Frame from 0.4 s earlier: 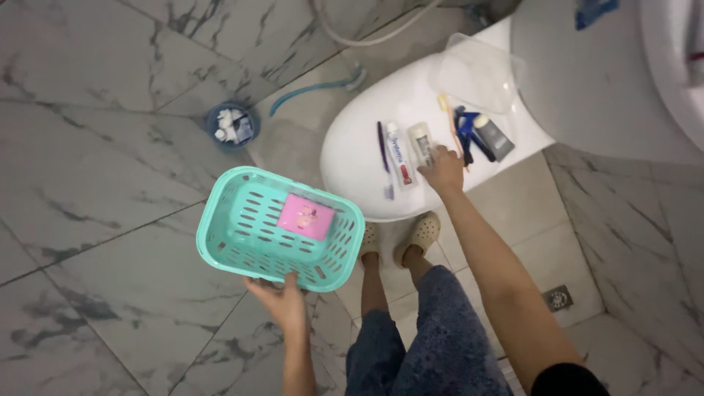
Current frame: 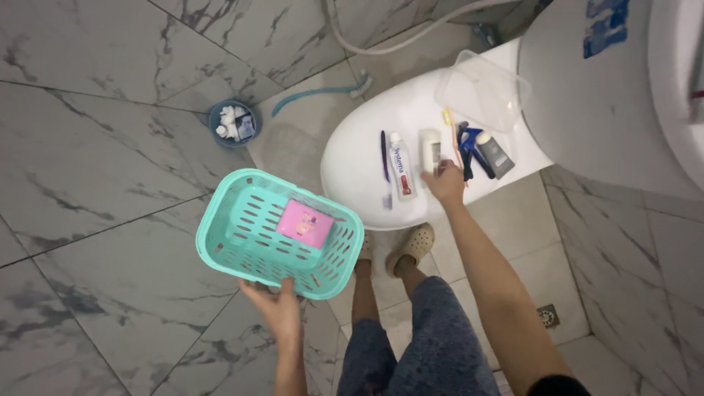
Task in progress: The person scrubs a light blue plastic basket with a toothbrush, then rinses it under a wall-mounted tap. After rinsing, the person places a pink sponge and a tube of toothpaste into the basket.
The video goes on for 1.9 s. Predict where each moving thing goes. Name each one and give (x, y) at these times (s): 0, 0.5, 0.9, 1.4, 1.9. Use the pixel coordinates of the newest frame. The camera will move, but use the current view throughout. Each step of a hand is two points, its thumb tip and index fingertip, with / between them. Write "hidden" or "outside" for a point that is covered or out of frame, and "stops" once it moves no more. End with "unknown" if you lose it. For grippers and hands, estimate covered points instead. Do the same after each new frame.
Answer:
turquoise plastic basket: (279, 234) (351, 208) (386, 216) (372, 224) (323, 224)
pink rectangular soap pack: (305, 224) (371, 208) (402, 214) (388, 224) (345, 221)
cream shampoo bottle: (431, 152) (442, 228) (368, 226) (355, 230) (326, 241)
left hand: (289, 278)/(242, 267) (342, 256)/(306, 229) (359, 260)/(332, 222) (348, 267)/(320, 230) (317, 271)/(282, 244)
right hand: (423, 175)/(438, 165) (459, 251)/(441, 215) (372, 246)/(380, 216) (353, 255)/(351, 225) (396, 218)/(400, 197)

